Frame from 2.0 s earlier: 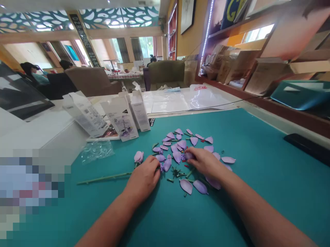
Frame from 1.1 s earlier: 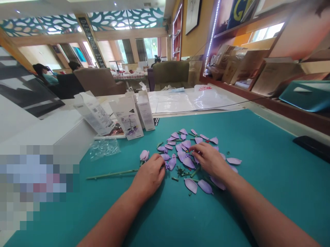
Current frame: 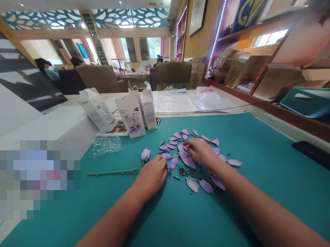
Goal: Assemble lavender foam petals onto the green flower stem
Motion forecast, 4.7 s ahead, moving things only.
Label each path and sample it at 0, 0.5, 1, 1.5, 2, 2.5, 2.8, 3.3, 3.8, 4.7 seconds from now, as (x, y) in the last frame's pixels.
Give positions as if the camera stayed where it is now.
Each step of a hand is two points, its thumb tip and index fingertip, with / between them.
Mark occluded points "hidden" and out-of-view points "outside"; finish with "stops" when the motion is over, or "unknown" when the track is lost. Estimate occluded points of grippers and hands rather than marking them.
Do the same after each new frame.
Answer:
lavender foam petal: hidden hidden hidden hidden (181, 143) (179, 155) (175, 158) (173, 158) (172, 158) (172, 160)
small red connector piece: (185, 145) (171, 145) (163, 154) (160, 152) (163, 154) (171, 158) hidden hidden hidden hidden
left hand: (165, 168)/(166, 172) (165, 166)/(167, 159) (167, 153)/(167, 151) (162, 149)/(162, 143) (167, 154)/(167, 148) (175, 160)/(175, 153) (177, 162)/(175, 155) (174, 160)/(173, 152) (174, 162)/(174, 151) (177, 160)/(172, 156)
right hand: (188, 147)/(183, 146) (173, 146)/(175, 148) (179, 146)/(176, 147) (186, 148)/(186, 148) (181, 147)/(182, 151) (181, 157)/(177, 153) (176, 161)/(178, 162) (175, 162)/(175, 164) (173, 164)/(174, 167) (176, 165)/(173, 164)

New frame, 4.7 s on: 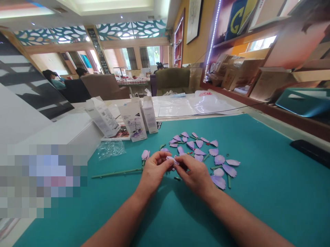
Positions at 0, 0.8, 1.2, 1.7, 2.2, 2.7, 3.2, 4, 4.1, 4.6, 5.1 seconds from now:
lavender foam petal: (172, 160) (177, 163) (179, 164) (180, 159) (176, 162) (176, 162) (176, 163) (177, 161) (175, 159) stops
left hand: (176, 159)/(171, 156) (179, 165)/(178, 168) (180, 166)/(178, 176) (168, 170)/(168, 158) (164, 166)/(164, 168) (165, 164)/(166, 167) (165, 164)/(165, 169) (165, 162)/(166, 166) stops
right hand: (176, 164)/(173, 164) (177, 165)/(179, 168) (179, 165)/(178, 167) (179, 160)/(178, 157) (175, 163)/(174, 163) (176, 162)/(173, 161) (176, 163)/(173, 161) (175, 161)/(173, 160) (183, 154)/(179, 151) (226, 150)/(222, 151) (224, 151)/(219, 150)

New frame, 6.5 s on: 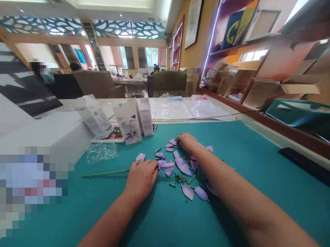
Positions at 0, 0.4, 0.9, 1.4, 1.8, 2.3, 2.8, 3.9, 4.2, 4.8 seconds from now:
green flower stem with lavender bud: (123, 172) (123, 171) (125, 175) (130, 173) (131, 172) (132, 172) (132, 172) (131, 174) stops
lavender foam petal: (169, 165) (169, 164) (171, 166) (173, 170) (174, 170) hidden hidden hidden hidden hidden
lavender foam petal: hidden (184, 144) (183, 160) (179, 163) (176, 166) (173, 167) stops
left hand: (156, 167)/(157, 171) (156, 167)/(157, 169) (157, 174)/(161, 173) (170, 175)/(163, 176) (168, 173)/(165, 176) (168, 168)/(163, 175) stops
right hand: (182, 142)/(177, 143) (184, 142)/(181, 142) (183, 160)/(184, 162) (183, 164)/(181, 167) (180, 169)/(180, 172) stops

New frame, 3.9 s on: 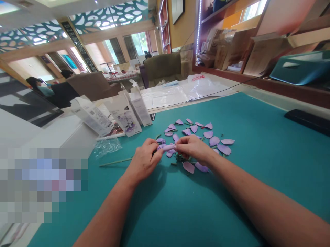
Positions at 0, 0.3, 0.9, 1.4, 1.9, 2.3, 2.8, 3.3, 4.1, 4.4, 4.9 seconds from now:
green flower stem with lavender bud: (129, 159) (129, 159) (128, 159) (125, 162) (124, 163) (123, 162) (124, 162) (125, 166) (124, 166) (124, 166) (128, 162)
lavender foam petal: (169, 147) (169, 147) (170, 149) (168, 151) (167, 151) (166, 151) (167, 151) (169, 155) stops
lavender foam petal: hidden hidden hidden hidden hidden hidden hidden hidden (174, 131) (173, 137) (169, 147)
left hand: (163, 148)/(161, 157) (162, 149)/(161, 157) (162, 149)/(161, 156) (161, 152)/(160, 159) (162, 156)/(159, 158) (161, 157)/(157, 157) (161, 156)/(157, 158) (163, 161)/(160, 162) (163, 164)/(158, 163) (163, 163)/(159, 162) (164, 161)/(160, 162)
right hand: (175, 150)/(176, 151) (175, 151)/(176, 152) (174, 149)/(176, 153) (188, 130)/(186, 134) (172, 129)/(168, 130) (174, 126)/(170, 126) (170, 128)/(171, 131) (186, 130)/(186, 132) (174, 132)/(174, 135) (170, 136)/(175, 132) (171, 141)/(170, 141)

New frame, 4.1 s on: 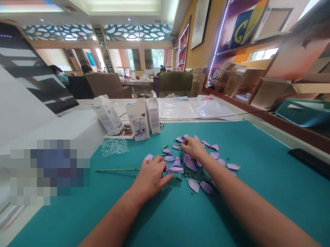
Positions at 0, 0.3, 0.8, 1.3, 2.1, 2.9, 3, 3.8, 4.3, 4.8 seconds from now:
green flower stem with lavender bud: (134, 169) (135, 170) (140, 167) (139, 167) (140, 166) (137, 169) (137, 170) (130, 163) stops
lavender foam petal: (183, 145) (186, 151) (183, 161) (180, 163) (179, 166) (177, 168) (176, 169) (171, 163) stops
left hand: (171, 176)/(166, 174) (172, 175)/(167, 172) (173, 173)/(168, 173) (173, 172)/(169, 174) (173, 176)/(168, 177) (176, 182)/(170, 176) (176, 181)/(169, 176) (167, 167)/(160, 168) (166, 163)/(157, 167) (166, 166)/(158, 167)
right hand: (183, 146)/(183, 149) (184, 149)/(188, 146) (186, 155)/(184, 154) (186, 160)/(182, 163) (184, 162)/(180, 166) (184, 166)/(180, 168) (184, 167)/(179, 167) (189, 153)/(187, 154) (176, 169)/(173, 168) (182, 161)/(179, 165)

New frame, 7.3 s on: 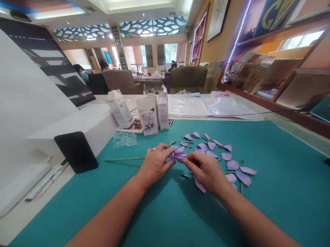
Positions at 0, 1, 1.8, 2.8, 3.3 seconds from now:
right hand: (184, 161)/(187, 166) (184, 161)/(186, 167) (189, 153)/(190, 158) (183, 166)/(181, 150) (184, 164)/(181, 152)

